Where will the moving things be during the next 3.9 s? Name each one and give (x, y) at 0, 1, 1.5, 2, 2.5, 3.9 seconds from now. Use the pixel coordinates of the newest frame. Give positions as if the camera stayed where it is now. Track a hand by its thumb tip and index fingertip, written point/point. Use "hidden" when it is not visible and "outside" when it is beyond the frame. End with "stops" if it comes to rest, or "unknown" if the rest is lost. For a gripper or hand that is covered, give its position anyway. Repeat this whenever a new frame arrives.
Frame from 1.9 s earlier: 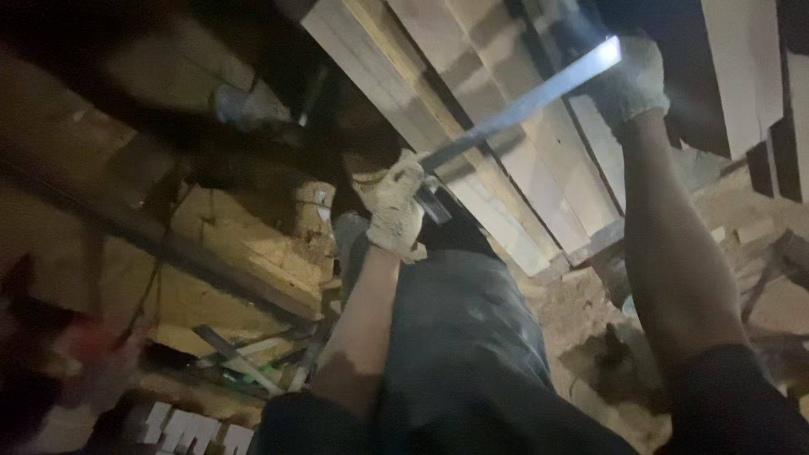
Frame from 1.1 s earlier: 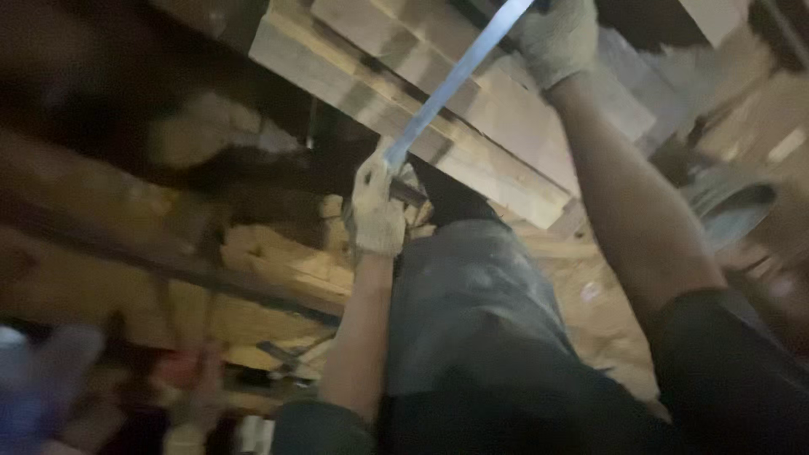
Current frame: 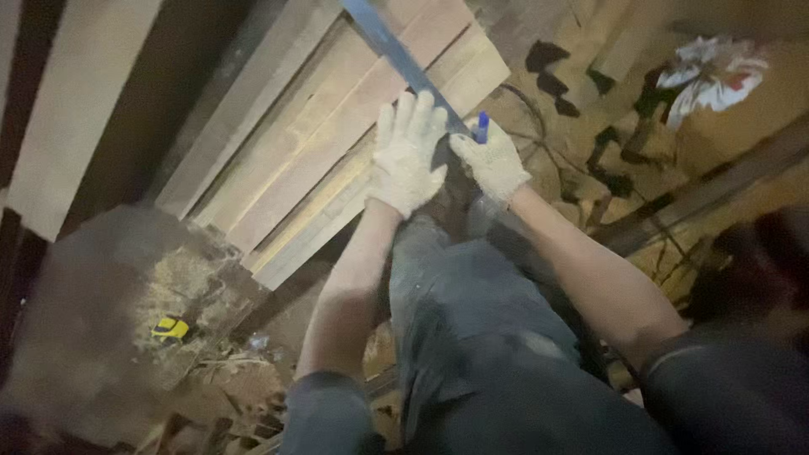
left hand: (443, 171)/(440, 112) (441, 156)/(438, 107) (442, 157)/(438, 108) (440, 156)/(438, 109) (441, 155)/(439, 109) (443, 147)/(430, 92)
right hand: (454, 143)/(460, 139) (452, 137)/(461, 136) (450, 133)/(458, 133) (447, 135)/(458, 132) (448, 135)/(457, 135) (451, 131)/(458, 122)

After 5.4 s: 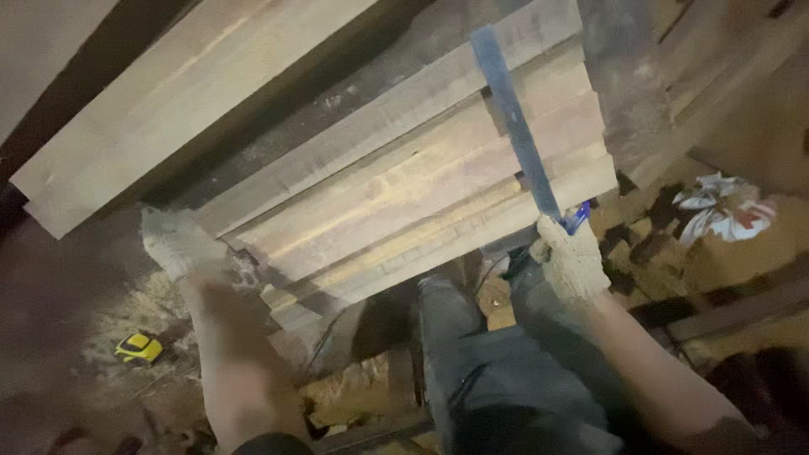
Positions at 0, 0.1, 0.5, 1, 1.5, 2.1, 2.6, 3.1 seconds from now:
blue pen: (578, 219) (582, 220) (577, 218) (575, 222) (576, 225) (565, 222) (570, 221) (654, 207)
left hand: (200, 233)/(178, 239) (197, 235)/(174, 242) (189, 235)/(165, 244) (193, 234)/(163, 260) (559, 211)/(532, 141) (544, 176)/(505, 93) (540, 151)/(496, 57) (535, 149)/(493, 67)
right hand: (544, 223)/(556, 222) (545, 223)/(558, 223) (542, 224)/(554, 220) (541, 224)/(554, 223) (545, 224)/(550, 220) (536, 222)/(541, 221) (539, 222)/(547, 224) (614, 209)/(616, 217)

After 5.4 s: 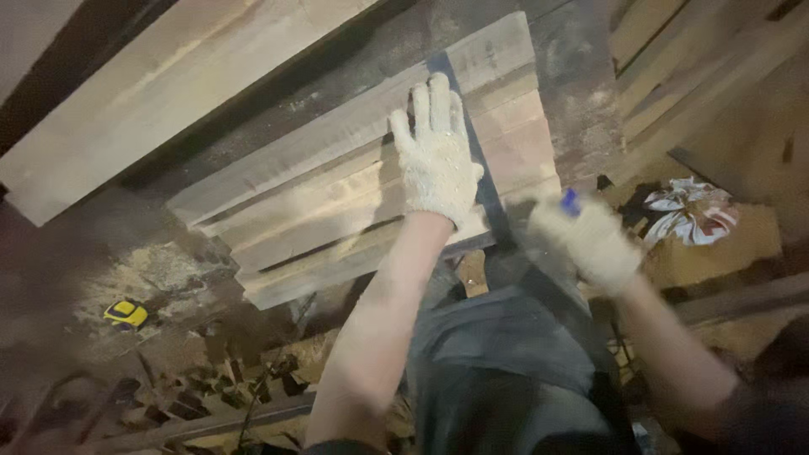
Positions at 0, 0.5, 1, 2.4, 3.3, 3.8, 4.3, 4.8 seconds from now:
metal try square: (475, 154) (483, 171) (327, 294) (310, 233) (298, 248) (303, 238) stops
blue pen: (569, 203) (520, 238) (440, 347) (207, 166) (217, 107) (220, 97) (214, 114) (247, 172)
left hand: (490, 158)/(440, 90) (485, 176)/(453, 100) (407, 389)/(382, 339) (337, 269)/(353, 260) (326, 279)/(339, 268) (329, 273)/(344, 262) (331, 269)/(349, 262) (325, 274)/(347, 262)
right hand: (535, 216)/(535, 219) (489, 239)/(493, 236) (405, 361)/(409, 340) (240, 184)/(235, 172) (257, 126)/(251, 107) (264, 119)/(254, 91) (257, 135)/(254, 113) (189, 233)/(215, 227)

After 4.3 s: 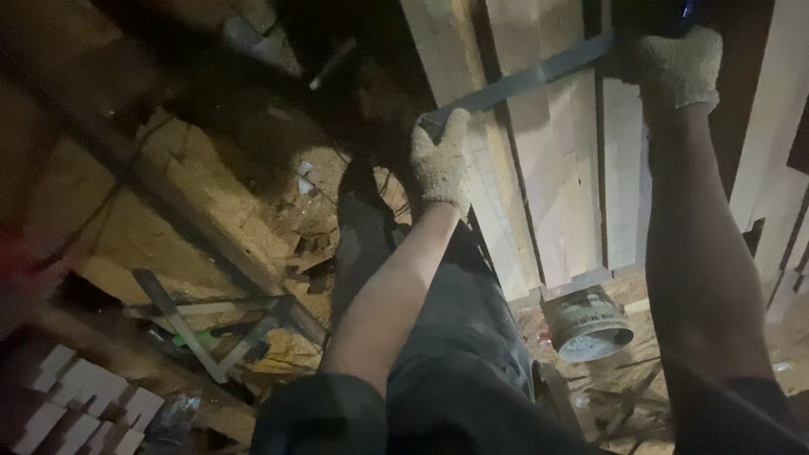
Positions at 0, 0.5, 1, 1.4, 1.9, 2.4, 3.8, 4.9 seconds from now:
metal try square: (513, 83) (519, 83) (505, 93) (514, 84) (524, 82) (526, 79) (520, 82) (492, 61)
blue pen: (684, 13) (620, 38) (556, 63) (630, 35) (694, 21) hidden (752, 52) (597, 31)
left hand: (460, 118)/(440, 123) (462, 113)/(436, 117) (460, 115)/(431, 115) (455, 116)/(426, 115) (460, 115)/(433, 119) (459, 115)/(433, 121) (463, 110)/(434, 108) (453, 81)/(429, 89)
right hand: (637, 55)/(654, 57) (690, 26)/(650, 39) (523, 86)/(523, 72) (572, 55)/(575, 47) (645, 23)/(662, 3) (635, 18)/(638, 23) (733, 30)/(727, 16) (575, 54)/(576, 20)

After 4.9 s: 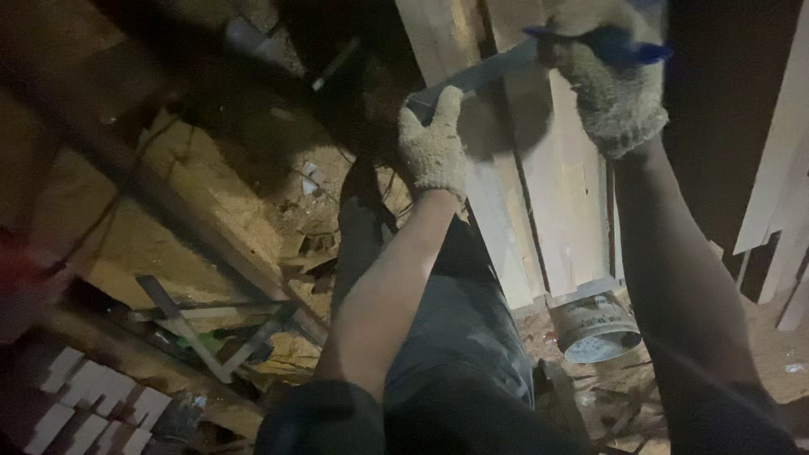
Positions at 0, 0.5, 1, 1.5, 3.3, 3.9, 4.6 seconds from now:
metal try square: (496, 67) (490, 69) (493, 67) (499, 65) (512, 59) (497, 31) (489, 30)
blue pen: (604, 44) (589, 47) (581, 31) (628, 5) hidden (763, 39) (666, 1)
left hand: (454, 89)/(429, 94) (455, 89)/(431, 98) (457, 91)/(418, 101) (452, 92)/(421, 100) (452, 96)/(419, 102) (443, 55)/(419, 59) (444, 58)/(417, 67)
right hand: (580, 68)/(582, 32) (566, 62)/(568, 43) (534, 52)/(537, 37) (568, 30)/(570, 23) outside (681, 21)/(693, 4) (597, 3)/outside

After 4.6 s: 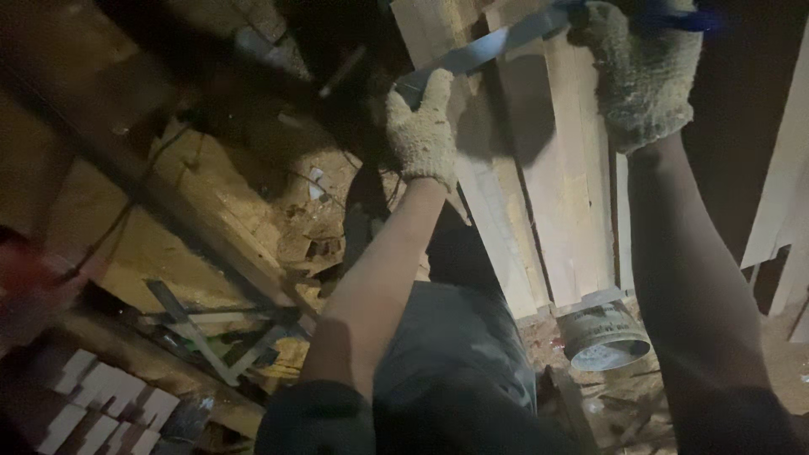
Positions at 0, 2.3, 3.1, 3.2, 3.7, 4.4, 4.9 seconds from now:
metal try square: (489, 45) (513, 38) (403, 111) (396, 93) outside outside (615, 236)
blue pen: (664, 20) hidden hidden hidden (155, 307) (578, 182) (565, 180)
left hand: (444, 74)/(418, 81) (440, 77)/(424, 70) (332, 197)/(341, 199) (321, 185)/(330, 193) (258, 115)/(249, 82) (405, 156)/(410, 134) (529, 275)/(544, 245)
right hand: (595, 22)/(598, 11) outside (499, 196)/(499, 180) (456, 210)/(458, 194) (375, 234)/(392, 223) (561, 238)/(602, 205) (583, 232)/(571, 221)

